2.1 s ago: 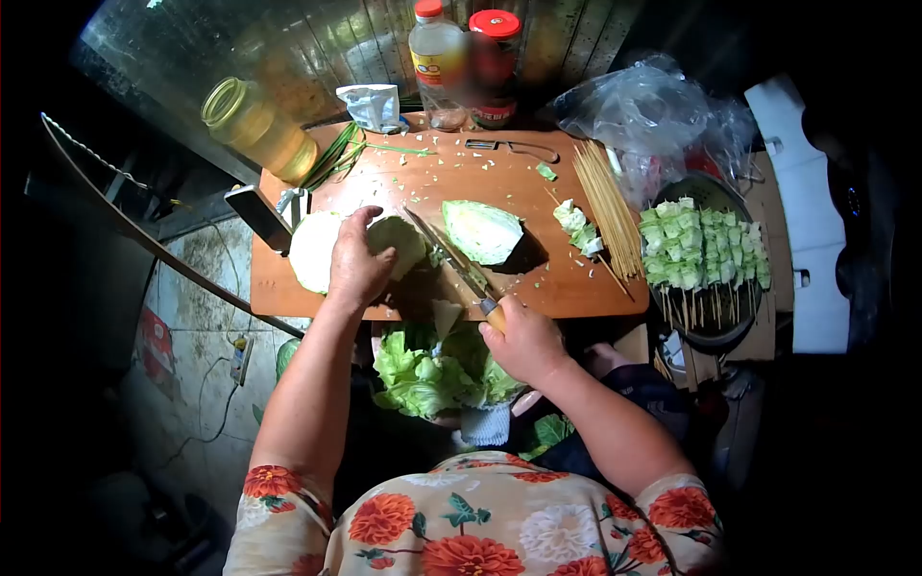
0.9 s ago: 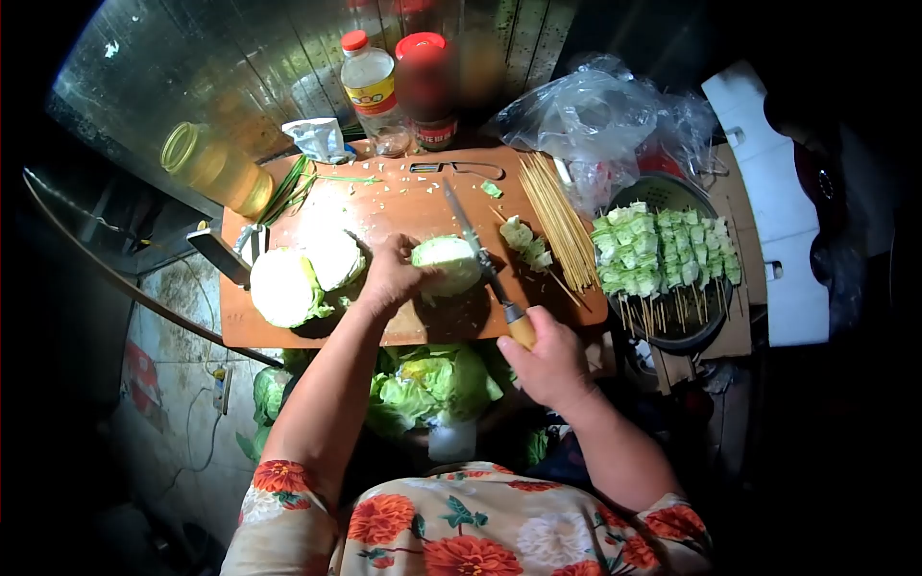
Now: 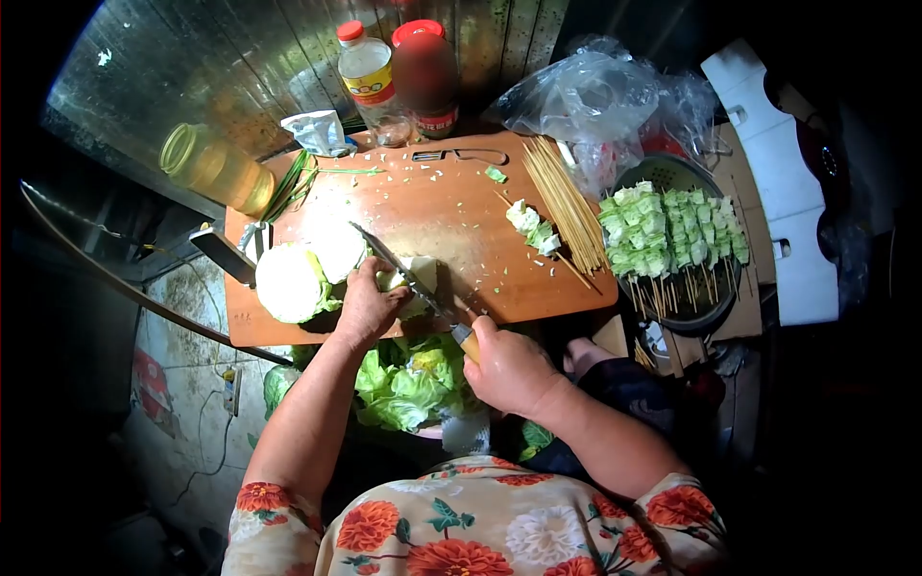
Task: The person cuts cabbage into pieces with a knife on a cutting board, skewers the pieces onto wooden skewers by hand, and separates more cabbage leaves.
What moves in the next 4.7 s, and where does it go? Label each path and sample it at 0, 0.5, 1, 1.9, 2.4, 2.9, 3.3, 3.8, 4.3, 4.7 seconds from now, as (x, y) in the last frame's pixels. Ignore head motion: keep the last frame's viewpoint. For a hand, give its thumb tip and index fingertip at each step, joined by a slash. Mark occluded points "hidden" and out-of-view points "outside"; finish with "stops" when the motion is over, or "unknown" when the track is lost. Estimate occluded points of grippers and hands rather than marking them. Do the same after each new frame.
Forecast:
cleaver with wooden handle: (411, 284) (414, 270) (415, 238) (477, 286) (484, 245) (467, 243) stops
pale cabbage wedge: (411, 285) (412, 283) (385, 276) (324, 243) (414, 277) (427, 293) (425, 292) (431, 294) stops
left hand: (406, 289)/(388, 266) (410, 288)/(389, 262) (379, 289)/(369, 260) (297, 250)/(296, 220) (424, 296)/(395, 290) (397, 295)/(386, 281) (425, 298)/(422, 285) (423, 300)/(421, 280) (426, 300)/(418, 280) (427, 308)/(413, 284)
right hand: (469, 360)/(482, 338) (466, 335)/(478, 316) (463, 306)/(470, 276) (532, 334)/(531, 314) (531, 312)/(540, 292) (463, 309)/(466, 287) (441, 310)/(439, 279) (447, 308)/(446, 277) stops

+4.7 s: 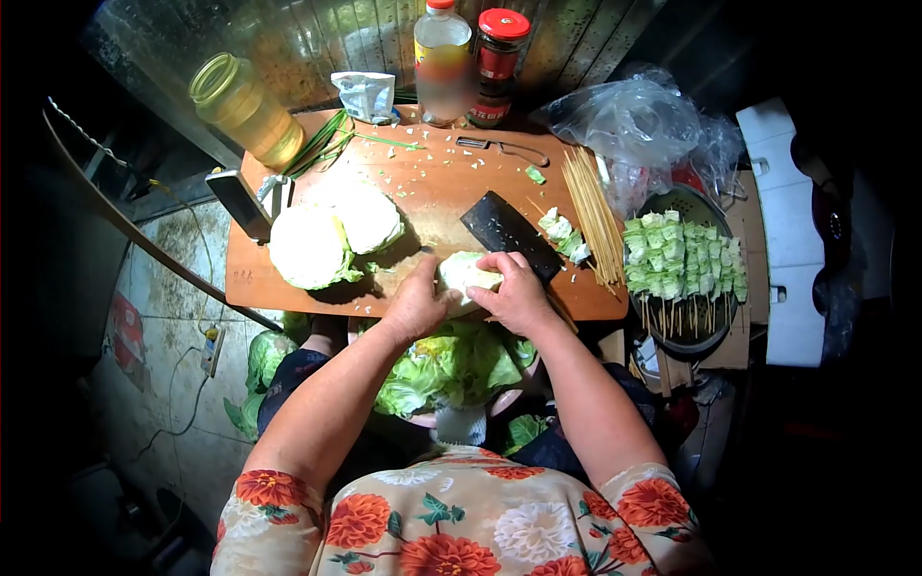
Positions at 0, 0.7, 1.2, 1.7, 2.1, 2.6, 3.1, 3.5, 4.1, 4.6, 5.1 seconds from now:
cleaver with wooden handle: (514, 238) (514, 238) (514, 238) (514, 238) (519, 246) (509, 282) (502, 290) (499, 287) (495, 278) (497, 276) (489, 280)
pale cabbage wedge: (465, 279) (462, 280) (430, 230) (439, 207) stops
small cabbage heart piece: hidden hidden (498, 270) (474, 283) (480, 280) (484, 276) (481, 276) (480, 279) (478, 285) stops
left hand: (455, 294)/(443, 267) (452, 290)/(446, 267) (419, 245)/(402, 223) (434, 278)/(417, 252) (473, 295)/(459, 286) (474, 284)/(461, 273) (474, 284)/(462, 274) unknown
right hand: (473, 291)/(485, 267) (487, 285)/(491, 262) (511, 271)/(512, 258) (489, 290)/(487, 261) (540, 308)/(550, 275) (516, 352)/(527, 331) (510, 359)/(520, 341) (510, 357)/(523, 336) (502, 336)/(515, 322) (496, 344)/(506, 343) (491, 341)/(502, 337)

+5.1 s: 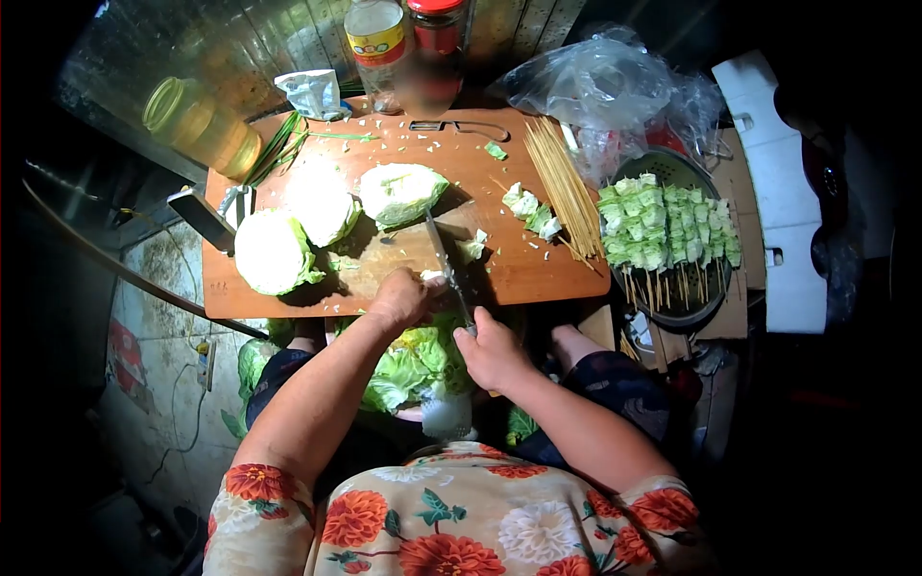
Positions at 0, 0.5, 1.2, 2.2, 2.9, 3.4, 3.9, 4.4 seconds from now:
cleaver with wooden handle: (448, 268) (471, 246) (481, 222) (456, 253) (456, 244) (457, 235) (444, 258) (435, 262)
pale cabbage wedge: (401, 193) (401, 193) (397, 186) (417, 251) (418, 254) stops
small cabbage heart piece: (432, 278) (439, 248) (511, 242) stops
left hand: (445, 280)/(434, 301) (446, 251)/(433, 257) (428, 214)/(424, 191) (412, 239)/(382, 229) (410, 243)/(380, 233) stops
right hand: (457, 331)/(472, 326) (474, 321)/(487, 317) (481, 323)/(489, 291) (471, 323)/(486, 303) (469, 308)/(482, 306) (475, 301)/(489, 301) (471, 332)/(483, 322) (465, 332)/(482, 323)

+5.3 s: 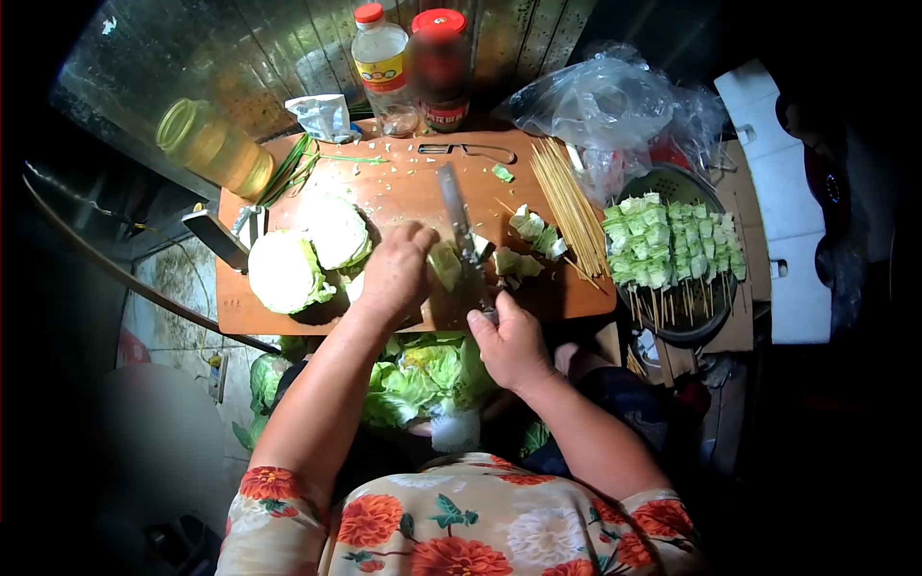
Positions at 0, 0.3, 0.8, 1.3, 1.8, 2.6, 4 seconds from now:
cleaver with wooden handle: (465, 239) (467, 254) (456, 277) (451, 274) (480, 251) (498, 238) (408, 298)
pale cabbage wedge: (356, 288) (356, 288) (356, 288) (356, 288) (356, 288) (356, 288) (410, 283)
thick cabbage slice: (442, 265) (446, 262) (440, 261) (443, 258) (454, 254) (466, 235) (474, 232)
left hand: (420, 261)/(432, 239) (435, 266)/(435, 260) (439, 271)/(434, 259) (438, 269)/(431, 259) (451, 271)/(439, 242) (458, 247)/(450, 217) (398, 285)/(382, 273)
right hand: (472, 315)/(485, 316) (479, 325)/(488, 323) (479, 343)/(494, 333) (474, 333)/(489, 324) (492, 317)/(506, 314) (501, 312)/(507, 308) (448, 371)/(460, 344)

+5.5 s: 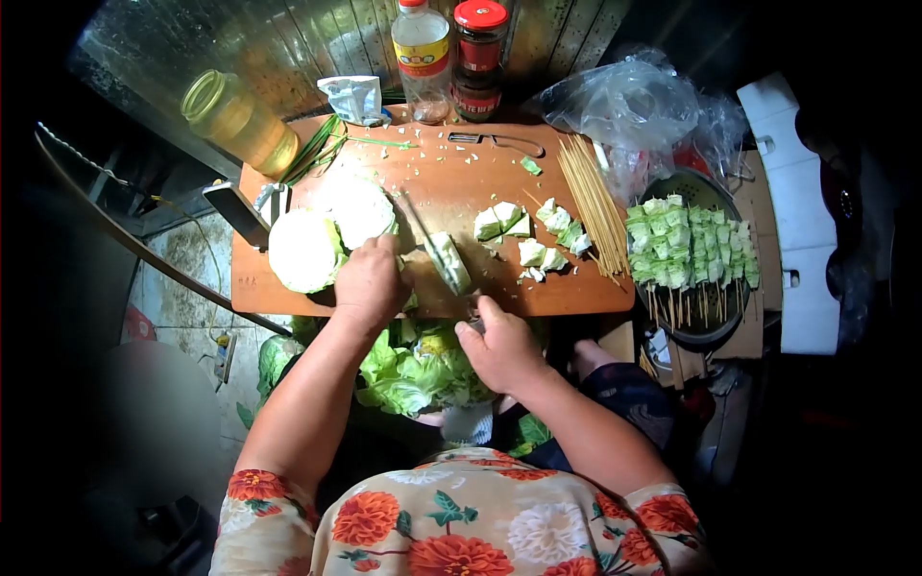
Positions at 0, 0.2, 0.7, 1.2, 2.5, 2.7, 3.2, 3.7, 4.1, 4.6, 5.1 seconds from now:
cleaver with wooden handle: (432, 252) (473, 234) (468, 277) (468, 273) (471, 271) (466, 267) (478, 256) (486, 242) (433, 275) (433, 268) (430, 290)
pale cabbage wedge: hidden (381, 271) (381, 271) (381, 271) (381, 271) (381, 271) (381, 271) (381, 271) (395, 280) (415, 288) (414, 291)
thick cabbage slice: (449, 262) (451, 262) (463, 263) (460, 262) (453, 255) (452, 253) (447, 234) (449, 227) stops
left hand: (402, 272)/(386, 253) (439, 258)/(451, 236) (451, 278)/(447, 256) (449, 279)/(446, 256) (449, 262)/(442, 249) (449, 267)/(444, 245) (437, 241)/(438, 217) (399, 234)/(409, 217) (388, 277)/(375, 257) (414, 298)/(395, 328) (409, 290)/(403, 299)
right hand: (461, 328)/(473, 310) (483, 313)/(491, 306) (492, 348)/(508, 329) (499, 337)/(514, 324) (496, 334)/(510, 326) (491, 329)/(505, 324) (492, 322)/(504, 323) (494, 317)/(504, 316) (462, 348)/(478, 338) (463, 353)/(476, 335) (456, 374)/(468, 351)

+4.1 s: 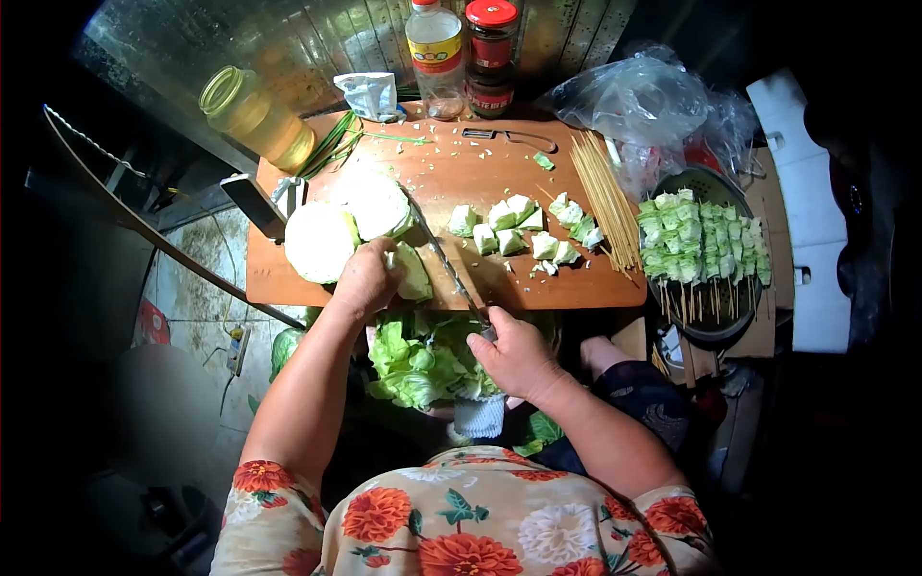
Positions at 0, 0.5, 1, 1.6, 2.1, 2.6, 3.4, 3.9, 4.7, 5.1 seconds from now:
cleaver with wooden handle: (447, 265) (446, 258) (443, 280) (439, 287) (436, 279) (449, 274) (472, 310) (448, 296) (439, 277) (461, 268)
pale cabbage wedge: (409, 271) (429, 279) (428, 283) (429, 281) (427, 279) (420, 267) (424, 263) (426, 260) (419, 272) (435, 259)
left hand: (402, 268)/(390, 249) (427, 290)/(408, 319) (423, 282)/(417, 291) (426, 279)/(426, 295) (427, 281)/(424, 296) (411, 270)/(410, 276) (414, 262)/(413, 262) (423, 261)/(412, 264) (420, 267)/(417, 267) (430, 268)/(425, 259)
right hand: (473, 337)/(489, 328) (475, 342)/(488, 326) (467, 363)/(480, 341) (465, 365)/(481, 347) (460, 342)/(477, 330) (461, 345)/(476, 338) (515, 378)/(517, 355) (489, 362)/(496, 337) (478, 335)/(488, 326) (490, 330)/(499, 313)

